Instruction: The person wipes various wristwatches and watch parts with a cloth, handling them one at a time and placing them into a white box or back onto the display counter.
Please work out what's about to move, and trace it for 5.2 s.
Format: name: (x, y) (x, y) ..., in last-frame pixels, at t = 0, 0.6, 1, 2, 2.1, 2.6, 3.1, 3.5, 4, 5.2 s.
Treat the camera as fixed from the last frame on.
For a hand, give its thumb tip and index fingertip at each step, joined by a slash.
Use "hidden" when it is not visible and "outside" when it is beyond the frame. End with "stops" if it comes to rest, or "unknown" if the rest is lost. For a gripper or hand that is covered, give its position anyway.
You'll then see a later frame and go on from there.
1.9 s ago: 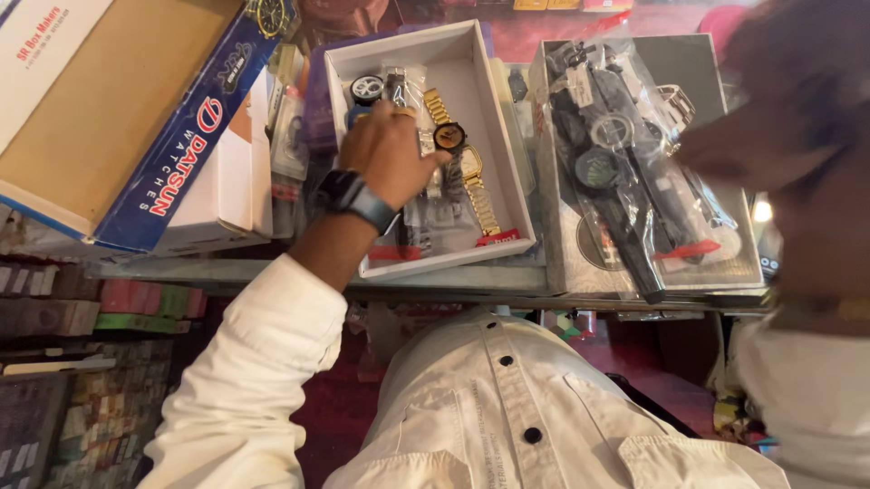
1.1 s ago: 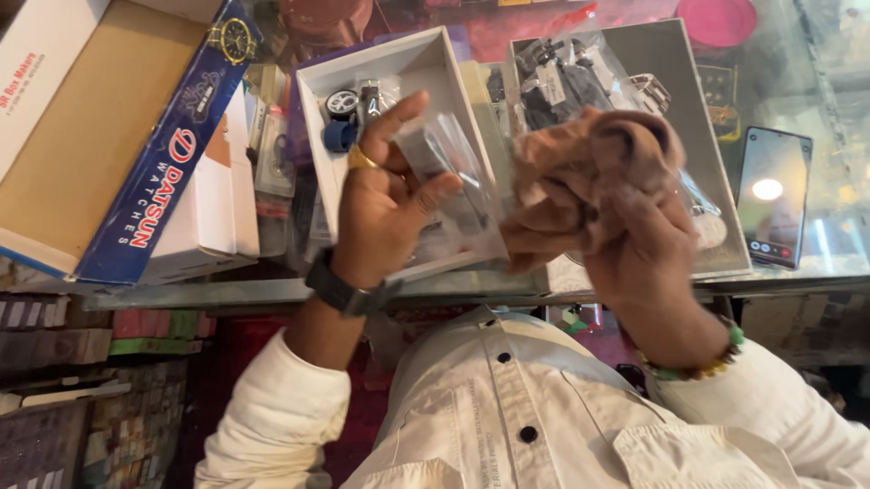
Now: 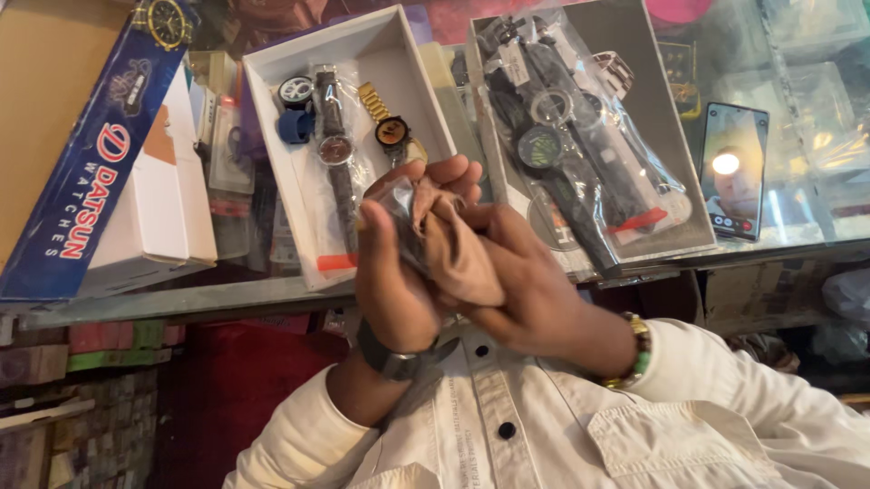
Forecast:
tan cleaning cloth: (455, 247) (437, 274) (444, 259) (453, 232) (408, 273) (456, 246) (457, 237) (528, 276) (434, 197) (450, 298)
blue-dial watch in clear plastic bag: (397, 211) (413, 216) (419, 206) hidden hidden (403, 209) (420, 183) (461, 258) hidden (389, 275)
left hand: (359, 214)/(409, 166) (372, 210)/(417, 169) (406, 235)/(452, 191) (416, 215)/(442, 171) (392, 203)/(428, 164) (369, 210)/(428, 151) (366, 187)/(419, 115) (365, 202)/(410, 123) (389, 242)/(411, 155) (330, 241)/(369, 221)
right hand: (461, 291)/(450, 226) (459, 298)/(438, 252) (444, 263)/(443, 222) (472, 277)/(452, 223) (450, 298)/(421, 253) (449, 295)/(418, 237) (446, 305)/(433, 226) (496, 300)/(484, 248) (428, 175)/(417, 99) (448, 281)/(419, 259)

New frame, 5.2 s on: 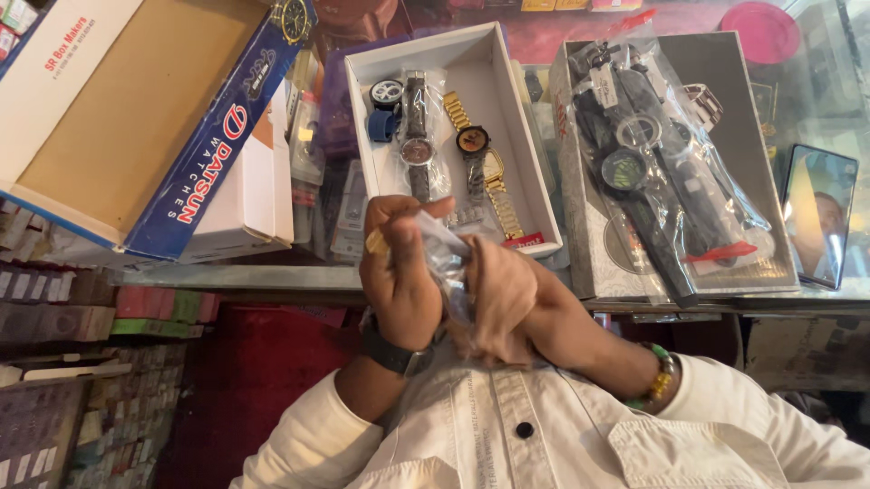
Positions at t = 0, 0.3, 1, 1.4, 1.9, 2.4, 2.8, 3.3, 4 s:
tan cleaning cloth: (498, 296) (468, 300) (496, 310) (498, 272) (569, 300) (608, 301) (680, 282) (678, 302) (490, 233)
blue-dial watch in clear plastic bag: (446, 265) (415, 238) (419, 256) (447, 223) (501, 211) (601, 194) (668, 176) (665, 194) (665, 194)
left hand: (402, 223)/(436, 210) (407, 201)/(440, 184) (380, 195)/(412, 182) (407, 158)/(434, 173) (443, 138)/(488, 157) (557, 115)/(588, 130) (574, 161)/(563, 123) (489, 163)/(465, 152) (501, 213)/(539, 188)
right hand: (499, 279)/(470, 255) (476, 309)/(465, 273) (496, 337)/(484, 308) (534, 322)/(502, 279) (555, 303)/(557, 257) (614, 284)/(630, 216) (694, 188)/(678, 207) (659, 277)/(646, 241) (500, 296)/(483, 239)

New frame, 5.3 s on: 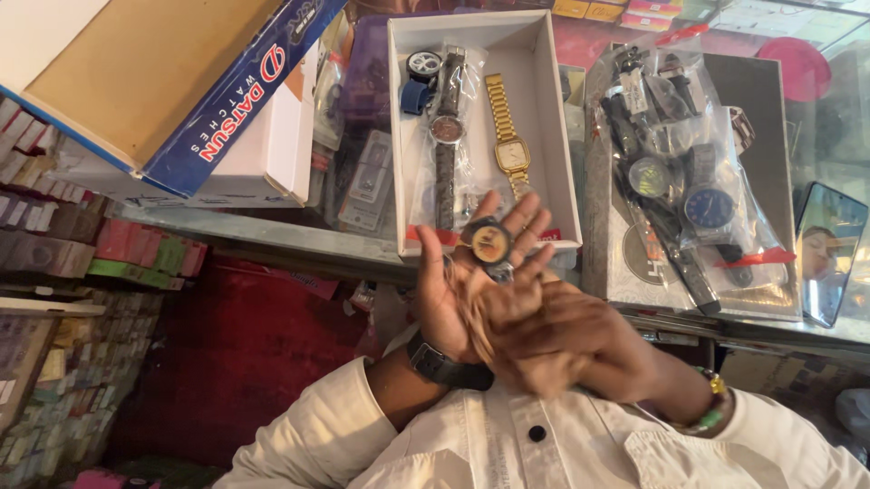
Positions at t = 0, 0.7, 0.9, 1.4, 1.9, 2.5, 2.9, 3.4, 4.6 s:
tan cleaning cloth: (523, 333) (535, 373) (623, 286) (474, 316) (581, 275) (548, 240) (483, 317) (427, 243) (531, 277)
orange-dial watch with metal band: (489, 243) (498, 267) (504, 269) (485, 254) (528, 297) (520, 252) (452, 233) (452, 218) hidden
left hand: (412, 228)/(496, 186) (454, 228)/(511, 185) (501, 240)/(513, 187) (448, 219)/(495, 198) (513, 253)/(524, 211) (511, 263)/(510, 210) (410, 211)/(465, 194) (411, 195)/(450, 161) (445, 189)/(469, 159)
right hand: (557, 371)/(515, 349) (542, 365)/(506, 355) (584, 303)/(570, 270) (530, 326)/(491, 289) (636, 256)/(570, 244) (510, 261)/(522, 262) (508, 307)/(495, 245) (473, 311)/(457, 277) (576, 281)/(570, 275)

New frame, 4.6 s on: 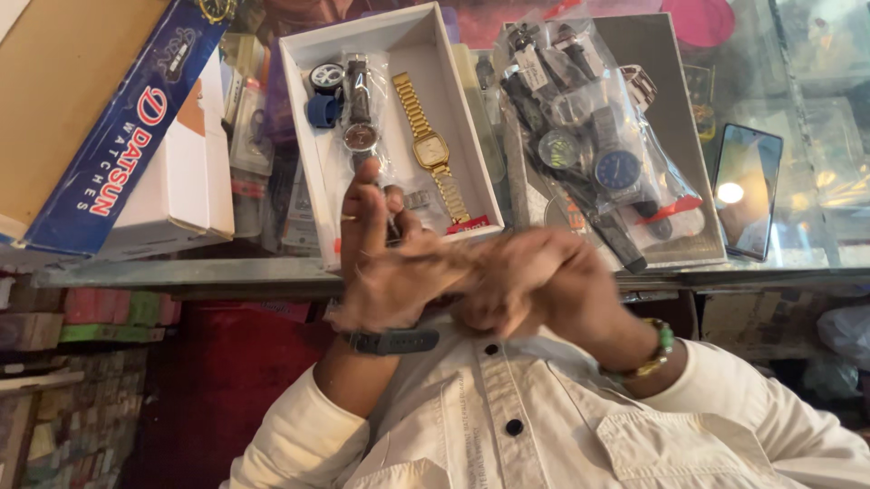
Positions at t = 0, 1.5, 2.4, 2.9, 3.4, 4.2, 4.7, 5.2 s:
tan cleaning cloth: (469, 278) (499, 248) (560, 314) (546, 309) (537, 275) (370, 251) (367, 246) (346, 201)
brown leather-strap watch in plastic sleeve: (360, 137) (360, 137) (360, 137) (363, 141) (358, 105) (290, 165) (283, 178) (355, 239)
left hand: (368, 208)/(389, 173) (470, 197)/(470, 160) (541, 69)/(547, 16) (395, 161)/(368, 136) (382, 116)/(366, 93) (318, 281)/(393, 289) (343, 305)/(406, 272) (348, 317)/(397, 249)
right hand: (515, 273)/(503, 270) (493, 244)/(496, 186) (554, 317)/(554, 291) (539, 309)/(534, 278) (545, 252)/(526, 244) (367, 283)/(349, 203) (360, 272)/(353, 178) (342, 229)/(327, 118)

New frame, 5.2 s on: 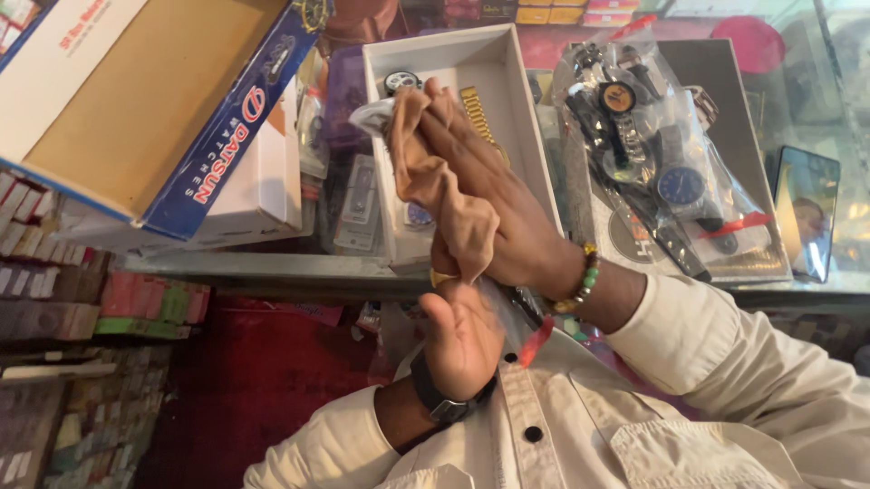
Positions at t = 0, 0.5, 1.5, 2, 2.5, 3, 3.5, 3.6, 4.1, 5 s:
tan cleaning cloth: (442, 190) (476, 294) (448, 280) (552, 309) (462, 338) (433, 298) (419, 263) (430, 292) (442, 224) (457, 264)
brown leather-strap watch in plastic sleeve: (455, 224) (438, 157) (390, 189) (402, 210) (380, 207) (405, 175) (343, 201) (381, 220) (448, 277) (444, 205)
left hand: (424, 303)/(465, 243) (410, 280)/(458, 216) (380, 290)/(436, 220) (362, 236)/(402, 177) (321, 244)/(361, 183) (417, 237)/(447, 185) (362, 228)/(397, 179) (344, 218)/(396, 168) (411, 232)/(435, 192) (463, 223)/(481, 166)
right hand: (436, 216)/(431, 114) (465, 301)/(445, 220) (449, 304)/(440, 209) (561, 340)/(510, 348) (473, 353)/(438, 296) (452, 326)/(440, 227) (455, 353)/(425, 256) (466, 385)/(424, 285) (473, 281)/(439, 231) (494, 283)/(454, 251)

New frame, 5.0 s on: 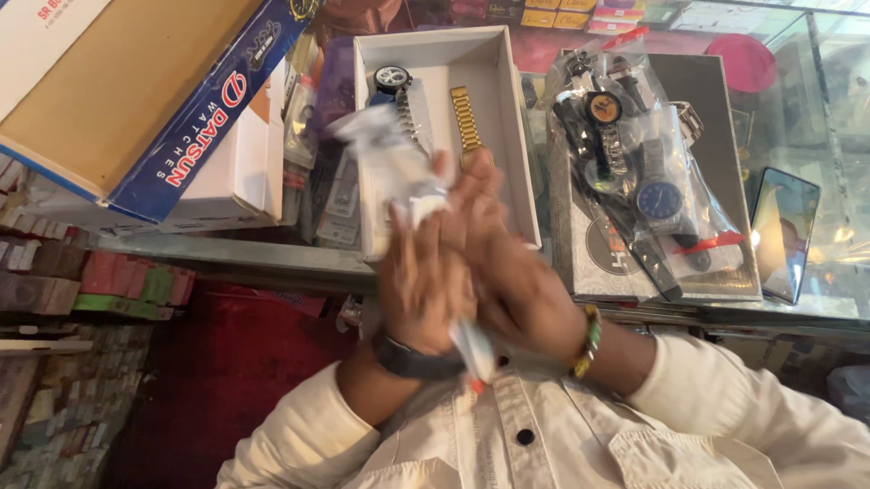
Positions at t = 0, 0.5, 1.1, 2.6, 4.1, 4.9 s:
tan cleaning cloth: (435, 265) (406, 272) (399, 178) (400, 131) (456, 202) (422, 217)
brown leather-strap watch in plastic sleeve: (421, 204) (396, 186) (397, 199) (395, 221) (414, 142) (365, 140)
left hand: (443, 224)/(468, 167) (380, 210)/(376, 151) (369, 199)/(411, 151) (352, 249)/(376, 161) (451, 226)/(460, 175) (396, 213)/(408, 162)
right hand: (472, 287)/(433, 252) (431, 312)/(413, 239) (392, 225)/(380, 157) (402, 240)/(403, 160) (445, 245)/(444, 164) (430, 287)/(400, 205)

